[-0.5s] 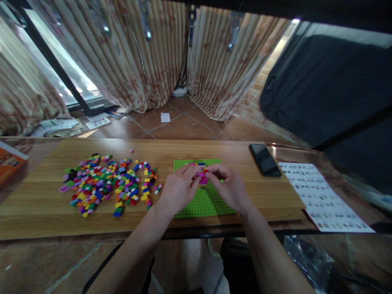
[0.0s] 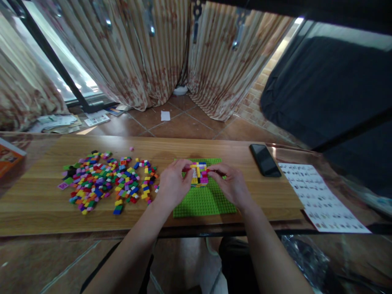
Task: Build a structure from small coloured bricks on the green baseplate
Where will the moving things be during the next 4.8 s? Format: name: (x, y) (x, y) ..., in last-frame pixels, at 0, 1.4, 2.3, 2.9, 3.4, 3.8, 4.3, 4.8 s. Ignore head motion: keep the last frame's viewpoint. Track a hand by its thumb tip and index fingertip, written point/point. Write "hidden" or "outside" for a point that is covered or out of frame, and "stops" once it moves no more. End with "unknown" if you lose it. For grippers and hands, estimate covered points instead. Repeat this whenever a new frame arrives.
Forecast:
small pink brick: (206, 172) (212, 170) (221, 172) (202, 176) stops
left hand: (191, 170)/(194, 168) (198, 171)/(192, 161) (199, 171)/(194, 163) (189, 168)/(189, 163) stops
right hand: (209, 173)/(206, 173) (212, 169)/(207, 168) (220, 162)/(220, 163) (202, 177)/(198, 177) (203, 177)/(201, 176) (204, 177)/(201, 180) (206, 171)/(207, 175) (201, 172)/(206, 173)

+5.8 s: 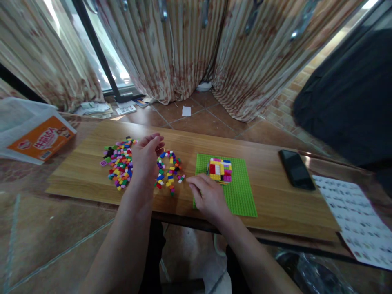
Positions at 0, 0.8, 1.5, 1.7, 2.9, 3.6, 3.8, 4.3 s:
small dark blue brick: hidden hidden hidden (182, 166) (214, 161) (245, 163) (235, 171) (230, 173)
small yellow brick: hidden hidden hidden hidden (209, 162) (197, 143) (203, 151) (205, 155)
small yellow brick: hidden hidden hidden hidden (204, 161) (193, 145) (199, 152) (202, 156)
left hand: (164, 138)/(161, 136) (138, 138)/(136, 137) (150, 140)/(149, 139) (167, 147)/(166, 149) (215, 167)/(213, 168) (201, 150)/(202, 153) (204, 154)/(204, 158) (207, 158)/(207, 162)
right hand: (191, 184)/(184, 184) (174, 182)/(167, 179) (174, 179)/(170, 175) (181, 171)/(178, 163) (213, 163)/(214, 163) (244, 166)/(240, 167) (238, 172)/(233, 172) (233, 175)/(227, 173)

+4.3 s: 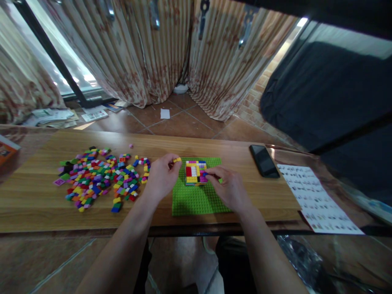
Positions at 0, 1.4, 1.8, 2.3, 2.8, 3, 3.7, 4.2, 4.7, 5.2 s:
small yellow brick: (179, 159) (179, 161) (181, 163) (180, 161) (190, 165) (193, 166) (196, 164) (199, 165) (194, 166) (193, 167)
small yellow brick: (175, 161) (176, 163) (177, 164) (176, 162) (185, 165) (188, 166) (193, 171) (181, 165) stops
left hand: (181, 162)/(182, 167) (179, 163)/(182, 167) (181, 165)/(184, 169) (181, 164)/(184, 168) (191, 168)/(194, 168) (194, 170)/(199, 169) (196, 174)/(201, 169) (183, 168)/(183, 167) (183, 168)/(189, 166) (182, 170)/(186, 168)
right hand: (208, 176)/(202, 175) (200, 168)/(204, 166) (201, 168)/(204, 169) (209, 163)/(209, 171) (202, 167)/(199, 165) (197, 169)/(194, 165) (197, 167)/(195, 164) (199, 166)/(197, 164) (196, 168)/(192, 165) (196, 167)/(191, 167)

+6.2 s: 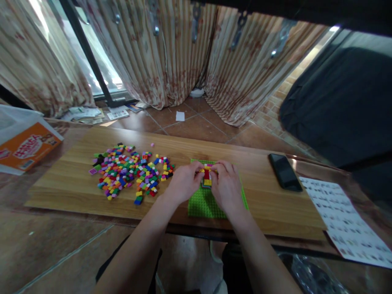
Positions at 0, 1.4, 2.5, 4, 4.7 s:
left hand: (202, 173)/(205, 173) (153, 159)/(157, 160) (205, 171)/(210, 163) (206, 167)/(208, 163) (206, 166)/(208, 166)
right hand: (212, 171)/(210, 171) (177, 185)/(175, 185) (224, 167)/(219, 163) (218, 166)/(216, 164) (212, 167)/(212, 163)

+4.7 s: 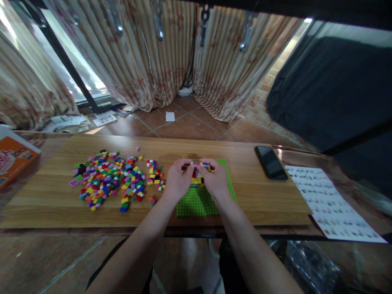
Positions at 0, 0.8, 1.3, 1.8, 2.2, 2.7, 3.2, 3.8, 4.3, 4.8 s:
blue square brick: hidden hidden hidden hidden hidden hidden hidden (149, 162) (176, 166) (186, 168)
left hand: (192, 165)/(195, 165) (138, 166)/(143, 166) (123, 171)/(132, 166) (131, 178)/(136, 173) (134, 176)/(136, 175) (142, 174)/(141, 175) (139, 173)/(142, 175) (151, 163)/(150, 167) (179, 170)/(178, 163) (189, 171)/(189, 168)
right hand: (198, 165)/(198, 162) (204, 162)/(203, 161) (203, 163)/(203, 162) (203, 164)/(202, 163) (203, 163)/(202, 163) (202, 163)/(201, 163) (201, 163)/(200, 163) (202, 163)/(200, 163) (202, 163)/(200, 162) (190, 174)/(186, 165)

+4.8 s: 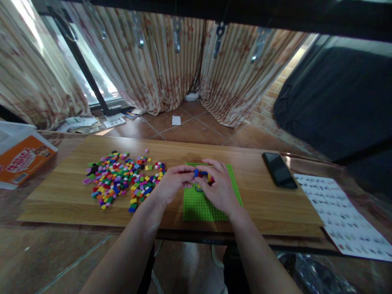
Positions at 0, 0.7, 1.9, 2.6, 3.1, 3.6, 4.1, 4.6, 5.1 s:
blue square brick: (196, 172) (201, 175) (200, 178) hidden hidden (202, 180) stops
left hand: (198, 175)/(197, 172) (201, 174)/(200, 176) (200, 175)/(199, 176) (203, 173)/(200, 177) (202, 175)/(201, 176) (168, 154)/(170, 163) (116, 144)/(124, 152) (121, 149)/(125, 155) (137, 166)/(139, 168)
right hand: (198, 177)/(195, 169) (200, 178)/(195, 171) (223, 166)/(217, 163) (221, 166)/(215, 165) (220, 166)/(214, 165) (205, 175)/(196, 173) (154, 209)/(153, 204) (161, 203)/(156, 201) (164, 193)/(159, 194)

